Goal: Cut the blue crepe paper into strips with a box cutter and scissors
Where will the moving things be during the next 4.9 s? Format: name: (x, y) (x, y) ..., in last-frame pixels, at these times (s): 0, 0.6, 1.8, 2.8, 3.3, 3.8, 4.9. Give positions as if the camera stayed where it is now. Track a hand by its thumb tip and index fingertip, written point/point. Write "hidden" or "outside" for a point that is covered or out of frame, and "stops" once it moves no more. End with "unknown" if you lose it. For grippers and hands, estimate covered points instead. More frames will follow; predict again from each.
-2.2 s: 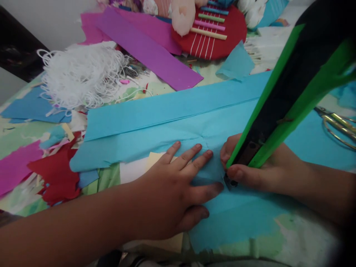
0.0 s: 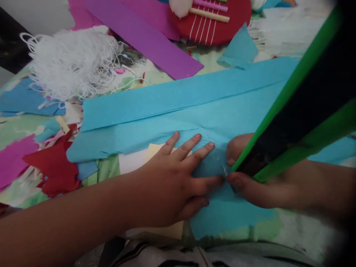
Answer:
green and black box cutter: (300, 104) (288, 96) (301, 87) (300, 87) (299, 88) (318, 98) hidden
left hand: (205, 200)/(221, 181) (205, 200)/(222, 179) (204, 200)/(219, 179) (205, 202)/(221, 179) (204, 203)/(224, 179) (205, 201)/(220, 181) (205, 213)/(217, 174)
right hand: (224, 178)/(258, 182) (220, 178)/(245, 178) (225, 162)/(244, 169) (231, 162)/(263, 172) (225, 175)/(237, 172) (229, 178)/(242, 178) unknown

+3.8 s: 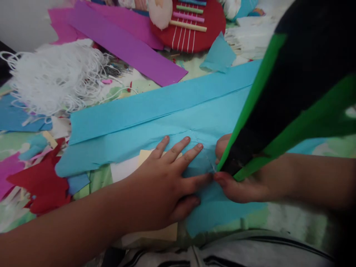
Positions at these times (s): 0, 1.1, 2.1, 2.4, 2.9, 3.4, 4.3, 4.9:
green and black box cutter: (284, 96) hidden (247, 87) (251, 93) (265, 94) (260, 99) (253, 120) (253, 120)
gold-handled scissors: (320, 108) (320, 108) (320, 108) (320, 108) (320, 108) (320, 108) (317, 101) (309, 108)
left hand: (198, 200)/(212, 179) (199, 211)/(208, 172) (196, 210)/(212, 173) (197, 211)/(213, 171) (191, 213)/(207, 172) (192, 211)/(206, 169) (210, 228)/(202, 207) (208, 222)/(207, 220)

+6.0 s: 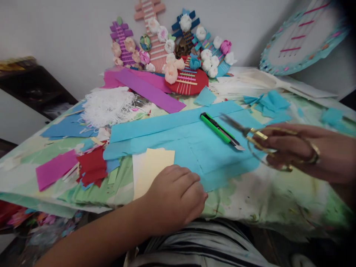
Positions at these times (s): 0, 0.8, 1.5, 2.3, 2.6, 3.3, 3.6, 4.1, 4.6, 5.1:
gold-handled scissors: (267, 142) (233, 142) (213, 127) (202, 139) (201, 140) (200, 149) (199, 150) (202, 150) (201, 150) (203, 148)
left hand: (205, 194)/(199, 192) (195, 143)/(189, 137) (210, 171)/(198, 155) (195, 189)/(194, 189) (194, 190)/(193, 190) (195, 191)/(194, 190) (195, 193)/(194, 190) (194, 192)/(193, 190) stops
right hand: (262, 143)/(253, 148) (255, 142)/(244, 126) (216, 48)/(192, 97) (194, 101)/(188, 124) (197, 101)/(189, 124) (181, 118)/(186, 134) (182, 121)/(186, 135) (185, 121)/(190, 133) (186, 121)/(190, 134) (193, 113)/(193, 130)

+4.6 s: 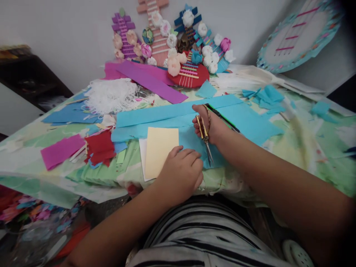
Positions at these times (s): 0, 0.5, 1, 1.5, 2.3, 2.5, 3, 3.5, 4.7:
gold-handled scissors: (205, 136) (207, 133) (213, 127) (207, 136) (224, 120) (209, 115) (222, 105) (239, 107) (168, 98)
pale yellow paper sheet: (161, 150) (161, 150) (161, 150) (161, 150) (156, 149) (153, 154) (121, 159) (114, 154) (114, 154)
left hand: (201, 167)/(200, 166) (200, 167)/(200, 166) (199, 167)/(200, 166) (199, 167)/(199, 166) (190, 175)/(187, 153) (169, 177)/(166, 155) (127, 172)/(129, 158) (170, 139)/(169, 136) (160, 128)/(159, 128)
right hand: (192, 106)/(195, 119) (200, 98)/(199, 114) (211, 89)/(208, 105) (197, 103)/(198, 117) (197, 93)/(208, 107) (193, 113)/(209, 113) (213, 108)/(226, 107) (224, 108)/(237, 108) (165, 60)/(162, 83)

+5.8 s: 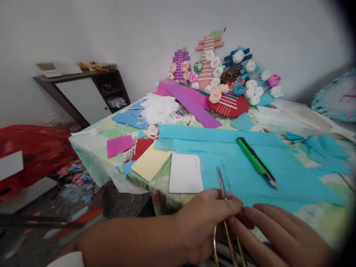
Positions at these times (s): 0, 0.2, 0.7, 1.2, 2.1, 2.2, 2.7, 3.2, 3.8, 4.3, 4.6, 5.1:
gold-handled scissors: (227, 222) (216, 214) (205, 187) (218, 181) (206, 177) (205, 177) (204, 176) (221, 176) (211, 143) (229, 145) (237, 139) (214, 147)
left hand: (249, 203)/(238, 205) (227, 185)/(222, 186) (221, 170)/(214, 165) (191, 155)/(188, 155) (192, 156)/(191, 158) (192, 156)/(191, 158) (192, 155)/(189, 157) (191, 152)/(190, 154) (193, 153)/(192, 150) (194, 151)/(193, 152) (196, 159)/(195, 160) (224, 204)/(217, 172)
right hand: (241, 227)/(224, 212) (236, 220)/(234, 217) (194, 201)/(193, 178) (209, 162)/(211, 187) (197, 162)/(200, 180) (196, 162)/(199, 180) (196, 165)/(197, 180) (206, 159)/(217, 183) (204, 148)/(210, 147) (221, 146)/(231, 147) (226, 142)/(236, 146) (212, 149)/(215, 147)

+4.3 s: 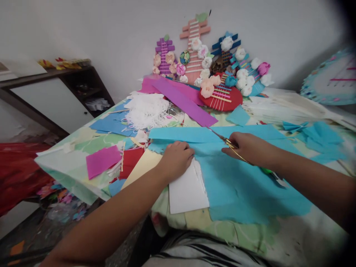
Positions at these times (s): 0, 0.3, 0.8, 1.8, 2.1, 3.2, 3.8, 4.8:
gold-handled scissors: (231, 146) (240, 139) (215, 149) (201, 142) (200, 141) (250, 153) (247, 153) (241, 159)
large light blue crepe paper sheet: (231, 169) (231, 169) (231, 169) (231, 169) (231, 169) (231, 169) (252, 171) (251, 169)
left hand: (193, 157)/(192, 157) (196, 166)/(196, 166) (236, 217)/(222, 178) unknown
right hand: (223, 148)/(234, 148) (229, 144)/(240, 146) (213, 153)/(215, 149) (201, 151)/(202, 140) (201, 151)/(202, 139) (252, 160)/(255, 152) (248, 161)/(250, 153) (243, 167)/(243, 159)

